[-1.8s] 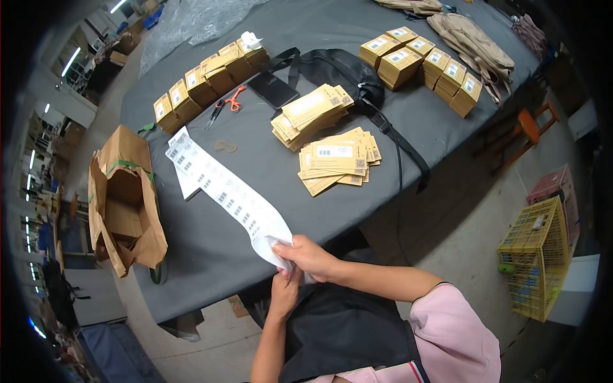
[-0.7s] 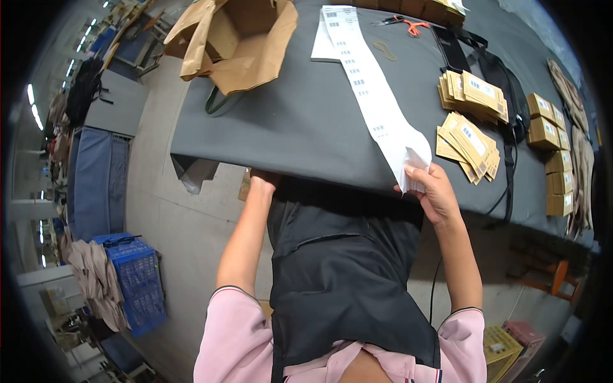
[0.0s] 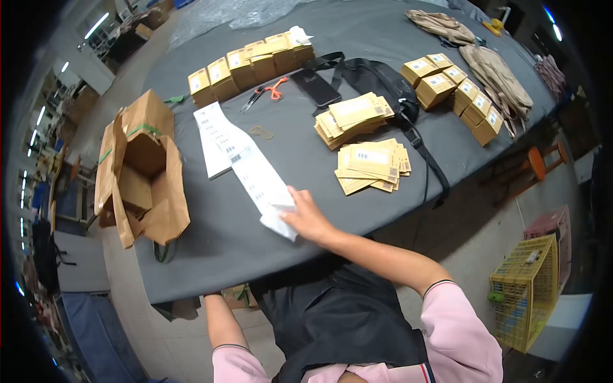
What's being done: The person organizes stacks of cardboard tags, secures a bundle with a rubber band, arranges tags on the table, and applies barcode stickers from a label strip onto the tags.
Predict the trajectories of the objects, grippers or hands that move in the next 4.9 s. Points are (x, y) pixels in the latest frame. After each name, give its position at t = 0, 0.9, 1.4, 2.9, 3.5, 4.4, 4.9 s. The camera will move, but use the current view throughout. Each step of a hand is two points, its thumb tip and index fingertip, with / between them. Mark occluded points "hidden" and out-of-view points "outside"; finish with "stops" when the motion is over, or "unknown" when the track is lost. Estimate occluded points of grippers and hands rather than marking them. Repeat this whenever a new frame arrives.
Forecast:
small stack of cardboard tags: (371, 165) (371, 165) (375, 167) (381, 170) (385, 172) (386, 191) (393, 195)
left hand: (197, 267)/(204, 258) (334, 192)/(323, 174) (359, 181)/(330, 151) (368, 179)/(361, 164) (370, 181)/(363, 165) (371, 202)/(384, 185) (371, 198)/(381, 188)
right hand: (280, 215)/(286, 186) (384, 166)/(379, 134) (390, 177)/(383, 146) (398, 185)/(392, 160) (399, 185)/(392, 160) (393, 194)/(394, 187) (412, 180)/(410, 164)

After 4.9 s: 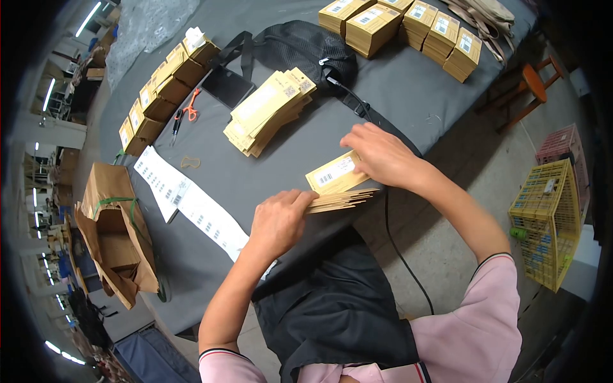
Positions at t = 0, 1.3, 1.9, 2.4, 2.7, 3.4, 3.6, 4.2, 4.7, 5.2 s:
small stack of cardboard tags: (330, 201) (318, 183) (295, 194) (299, 188) (266, 131) (259, 105) (267, 104) (268, 112) (274, 118) hidden
thick stack of cardboard tags: (269, 111) (269, 111) (269, 111) (269, 111) (269, 111) (269, 111) (262, 119) (262, 118) (267, 121) (284, 126)
left hand: (303, 212)/(313, 196) (295, 207)/(301, 167) (306, 205)/(254, 171) (295, 201)/(269, 181) (247, 136)/(219, 114) (255, 106)/(256, 100) (258, 105)/(261, 102) (258, 113)/(267, 108) (265, 118)/(266, 112) (282, 153)/(269, 102)
right hand: (358, 169)/(350, 148) (345, 162)/(337, 152) (318, 175)/(313, 172) (318, 189)/(316, 170) (277, 117)/(275, 98) (268, 94)/(268, 73) (288, 101)/(301, 75) (267, 138)/(273, 119) (269, 146)/(269, 124) (281, 178)/(274, 159)

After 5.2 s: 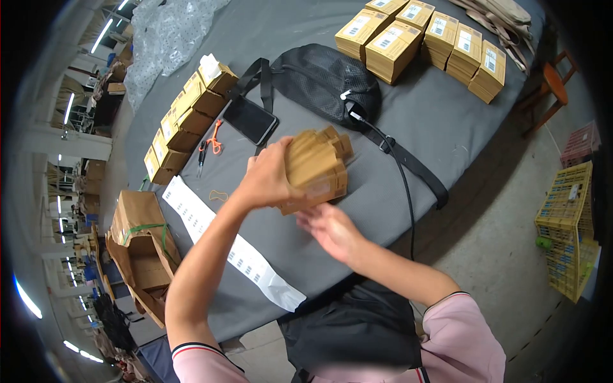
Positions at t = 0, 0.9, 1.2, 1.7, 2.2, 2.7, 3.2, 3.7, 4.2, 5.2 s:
thick stack of cardboard tags: (308, 172) (294, 193) (286, 193) (275, 199) (268, 204) (277, 199) (285, 201) (284, 203) (293, 197) (294, 201)
left hand: (307, 200)/(292, 144) (312, 217)/(293, 156) (307, 219)/(276, 164) (306, 219)/(262, 174) (254, 203)/(247, 186) (259, 198)/(257, 182) (266, 197)/(263, 181) (278, 200)/(265, 181) (312, 219)/(287, 157) (310, 223)/(282, 165)
right hand: (308, 221)/(300, 200) (315, 172)/(313, 140) (316, 166)/(315, 138) (295, 178)/(297, 146) (298, 175)/(294, 151) (305, 178)/(297, 149) (300, 183)/(292, 153) (305, 176)/(299, 156) (306, 176)/(299, 156) (321, 170)/(312, 144)

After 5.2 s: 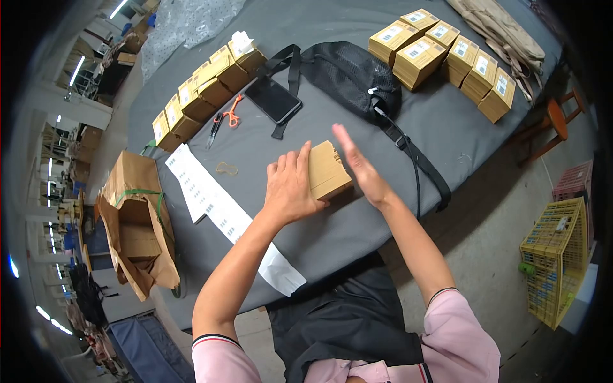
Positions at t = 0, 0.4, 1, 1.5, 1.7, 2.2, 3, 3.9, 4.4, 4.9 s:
thick stack of cardboard tags: (319, 173) (318, 174) (307, 178) (309, 181) (308, 182) (313, 178) (313, 170) (261, 232) (223, 265) (236, 275)
rubber band: (227, 169) (227, 169) (227, 169) (227, 169) (227, 169) (227, 169) (227, 169) (227, 169) (220, 169) (260, 229)
left hand: (323, 203)/(307, 142) (323, 202)/(307, 146) (321, 192)/(274, 148) unknown
right hand: (352, 147)/(339, 127) (348, 145)/(336, 127) (322, 160)/(311, 147) (325, 160)/(313, 141) (325, 161)/(313, 142) (325, 160)/(312, 145) (355, 141)/(341, 125) (257, 217)/(264, 173) (218, 175)/(220, 167) (242, 240)/(244, 243)

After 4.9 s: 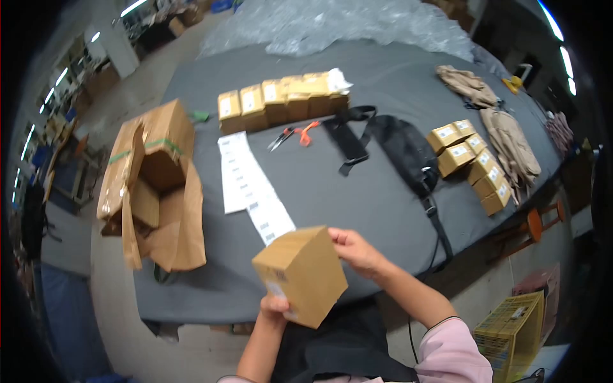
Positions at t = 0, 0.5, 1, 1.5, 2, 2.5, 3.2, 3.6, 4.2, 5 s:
thick stack of cardboard tags: (301, 275) (312, 297) (320, 315) (357, 322) (350, 320) (354, 290) (367, 304) (352, 322) (348, 342) (347, 357)
rubber band: (331, 239) (345, 266) (423, 314) (430, 313) (346, 353) (435, 328) (399, 290) (381, 310) (370, 339) (367, 354)
left hand: (281, 306)/(294, 262) (284, 322)/(301, 284) (286, 334)/(311, 294) (353, 352)/(356, 299) (354, 334)/(366, 296) (353, 299)/(358, 278) (364, 335)/(343, 262) (345, 355)/(334, 291) (337, 370)/(341, 315) (332, 378)/(348, 337)
right hand: (319, 243)/(317, 247) (349, 266)/(347, 271) (462, 311)/(462, 290) (415, 364)/(425, 288) (352, 376)/(323, 335) (488, 381)/(488, 353) (387, 325)/(394, 262) (367, 348)/(374, 287) (360, 364)/(364, 316) (357, 378)/(356, 334)

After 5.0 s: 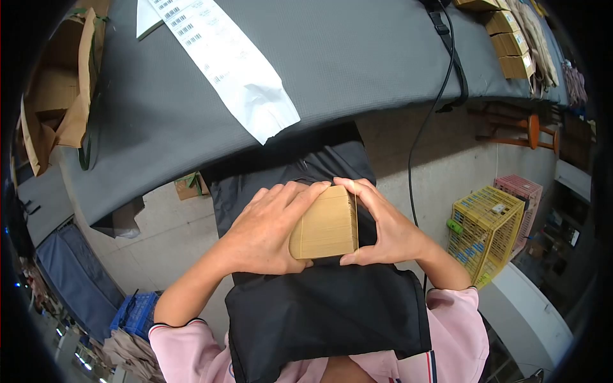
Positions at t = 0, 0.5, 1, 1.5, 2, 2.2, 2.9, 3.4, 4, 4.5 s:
thick stack of cardboard tags: (324, 223) (324, 224) (326, 227) (332, 229) (334, 231) (323, 223) (296, 195) (320, 203) (319, 195) (295, 194)
rubber band: (355, 218) (359, 219) (360, 222) (360, 224) (339, 220) (329, 221) (321, 192) (321, 184) (318, 184) (295, 185)
left hand: (302, 260)/(323, 185) (303, 257)/(327, 185) (305, 259)/(331, 191) (311, 259)/(337, 194) (315, 257)/(332, 191) (310, 258)/(319, 180) (284, 208)/(296, 178) (327, 222)/(296, 161) (328, 221)/(293, 158) (304, 220)/(288, 174)
right hand: (341, 262)/(337, 179) (343, 271)/(339, 185) (345, 274)/(339, 186) (352, 268)/(341, 187) (341, 241)/(325, 182) (328, 189)/(323, 198) (343, 212)/(341, 176) (345, 211)/(351, 187) (359, 211)/(366, 185) (310, 207)/(321, 161)

